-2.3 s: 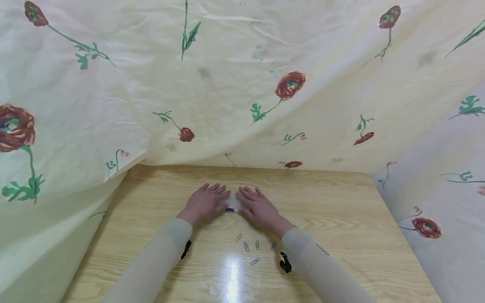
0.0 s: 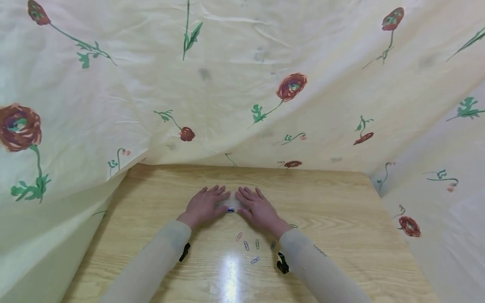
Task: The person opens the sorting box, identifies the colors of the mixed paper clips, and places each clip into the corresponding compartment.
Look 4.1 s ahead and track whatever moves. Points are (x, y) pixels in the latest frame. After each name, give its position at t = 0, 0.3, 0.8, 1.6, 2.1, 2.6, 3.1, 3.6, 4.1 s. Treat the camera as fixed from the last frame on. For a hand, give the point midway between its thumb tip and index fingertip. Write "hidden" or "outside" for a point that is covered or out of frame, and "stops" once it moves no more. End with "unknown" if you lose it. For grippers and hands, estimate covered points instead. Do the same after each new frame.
left hand: (237, 201) (237, 200) (238, 200) (237, 201) (237, 204) (235, 204) (225, 203) stops

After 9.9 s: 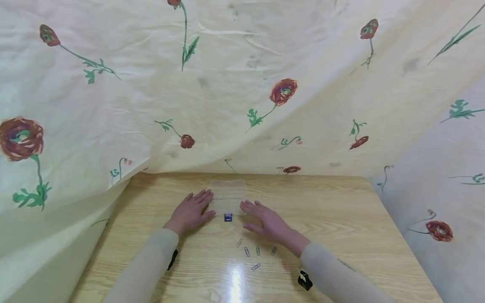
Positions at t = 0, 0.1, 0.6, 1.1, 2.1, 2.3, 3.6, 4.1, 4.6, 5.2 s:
pink paper clip: (239, 242) (239, 242) (239, 242) (239, 242) (239, 242) (239, 242) (237, 240) (241, 204) stops
right hand: (250, 216) (250, 219) (248, 234) (244, 239) (244, 240) (243, 239) (245, 238) (249, 206) (249, 199) (250, 201)

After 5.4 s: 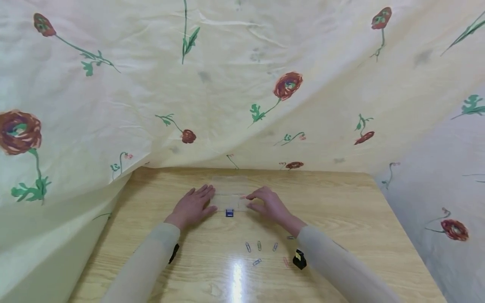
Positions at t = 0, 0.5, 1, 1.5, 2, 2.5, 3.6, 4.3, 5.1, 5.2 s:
blue paper clip: (248, 247) (248, 247) (248, 247) (248, 247) (248, 248) (246, 249) (244, 232) (235, 198) stops
right hand: (255, 203) (256, 223) (256, 242) (254, 250) (255, 248) (255, 250) (253, 231) (244, 198) (247, 205) (249, 210)

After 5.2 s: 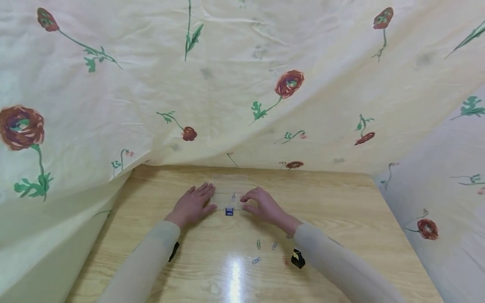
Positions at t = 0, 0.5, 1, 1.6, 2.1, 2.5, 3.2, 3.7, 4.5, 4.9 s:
blue paper clip: (256, 260) (256, 260) (256, 260) (256, 260) (255, 259) (255, 259) (254, 259) (252, 255) (235, 193) (233, 193)
right hand: (249, 206) (257, 230) (260, 248) (261, 256) (262, 260) (262, 260) (262, 260) (260, 253) (243, 195) (242, 193)

